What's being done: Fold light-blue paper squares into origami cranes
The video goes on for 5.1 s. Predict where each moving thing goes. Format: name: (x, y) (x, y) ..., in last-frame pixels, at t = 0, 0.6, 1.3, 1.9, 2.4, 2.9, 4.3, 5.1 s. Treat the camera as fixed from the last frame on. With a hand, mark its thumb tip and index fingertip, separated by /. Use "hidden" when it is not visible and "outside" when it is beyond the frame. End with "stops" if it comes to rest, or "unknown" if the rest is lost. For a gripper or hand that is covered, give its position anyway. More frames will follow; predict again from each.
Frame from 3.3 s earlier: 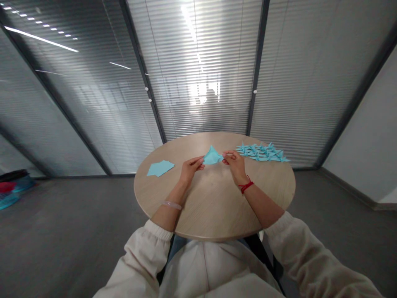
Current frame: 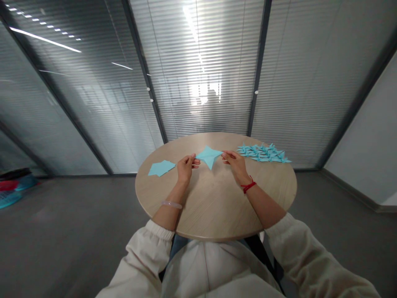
left hand: (195, 154)/(197, 160) (195, 153)/(197, 161) (206, 161)/(196, 150) (209, 163)/(207, 150) (205, 161)/(204, 149) (205, 160)/(204, 155) (199, 158)/(200, 154) (205, 162)/(204, 156)

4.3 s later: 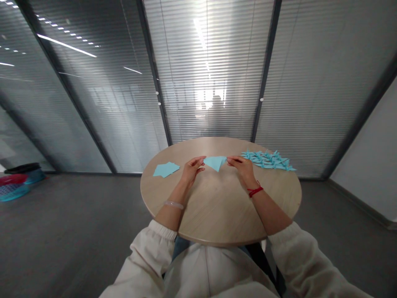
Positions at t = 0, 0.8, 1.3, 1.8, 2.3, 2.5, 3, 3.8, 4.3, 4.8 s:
left hand: (204, 161)/(205, 157) (210, 165)/(209, 159) (205, 161)/(205, 160) (210, 164)/(209, 162) (210, 165)/(207, 162) (212, 166)/(208, 156) (207, 161)/(204, 157) (206, 161)/(206, 158) stops
right hand: (228, 159)/(228, 158) (228, 160)/(227, 158) (226, 160)/(226, 160) (223, 163)/(223, 162) (223, 163)/(223, 163) (222, 165)/(223, 160) (223, 164)/(224, 161) stops

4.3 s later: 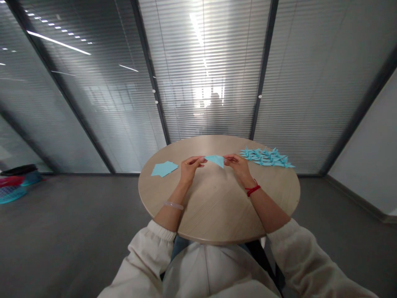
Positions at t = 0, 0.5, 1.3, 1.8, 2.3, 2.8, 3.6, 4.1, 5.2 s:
left hand: (204, 158)/(205, 158) (202, 158)/(203, 157) (201, 157)/(204, 155) (203, 158)/(203, 158) (212, 166)/(207, 157) unknown
right hand: (224, 161)/(224, 158) (223, 160)/(224, 158) (222, 161)/(223, 158) (222, 161)/(222, 159) (221, 162)/(219, 162) (216, 170)/(216, 159) (220, 166)/(217, 158) (223, 158)/(223, 149) (219, 165)/(218, 161)

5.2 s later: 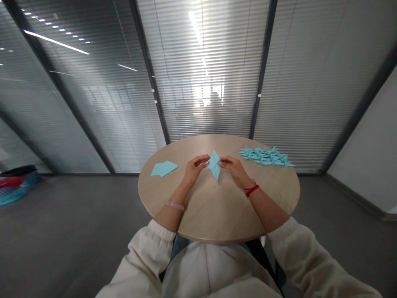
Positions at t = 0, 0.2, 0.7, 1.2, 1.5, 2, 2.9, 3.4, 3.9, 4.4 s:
left hand: (209, 163)/(209, 158) (209, 162)/(209, 158) (212, 164)/(213, 159) (209, 163)/(210, 161) (208, 162)/(210, 162) (211, 165)/(213, 165) (213, 168)/(212, 155) (215, 170)/(213, 155) (217, 176)/(215, 157) (211, 165)/(213, 164)
right hand: (219, 164)/(218, 160) (218, 164)/(217, 162) (220, 161)/(220, 159) (217, 164)/(218, 157) (216, 164)/(216, 161) (213, 168)/(213, 168) (215, 166)/(215, 165) (214, 167)/(214, 167) (215, 166)/(216, 167) (219, 162)/(219, 163)

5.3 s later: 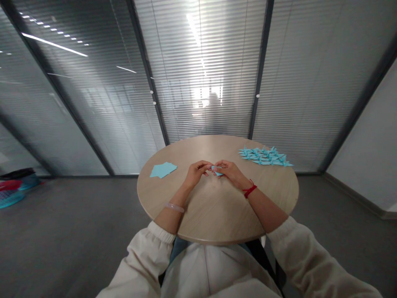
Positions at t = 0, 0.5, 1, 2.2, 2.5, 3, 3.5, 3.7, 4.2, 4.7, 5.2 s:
right hand: (214, 169)/(214, 167) (213, 170)/(214, 169) (213, 177)/(214, 170) (212, 174)/(214, 169) (211, 172)/(214, 169) (214, 167)/(214, 170) (216, 167)/(213, 171) (214, 170)/(211, 172) stops

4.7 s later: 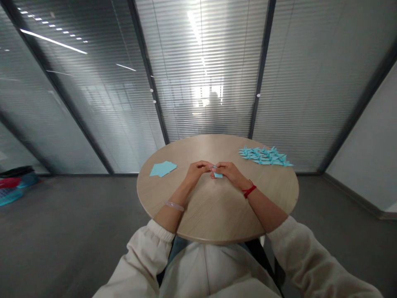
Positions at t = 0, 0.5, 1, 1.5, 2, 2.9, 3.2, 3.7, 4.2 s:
light-blue origami paper: (217, 174) (217, 173) (214, 167) (213, 166) stops
right hand: (213, 169)/(213, 172) (213, 169)/(213, 171) (211, 172)/(214, 171) (211, 172)/(214, 165) (211, 171)/(214, 164) (213, 165)/(214, 168) (213, 166)/(216, 168) (211, 168)/(214, 171) (212, 170)/(213, 171)

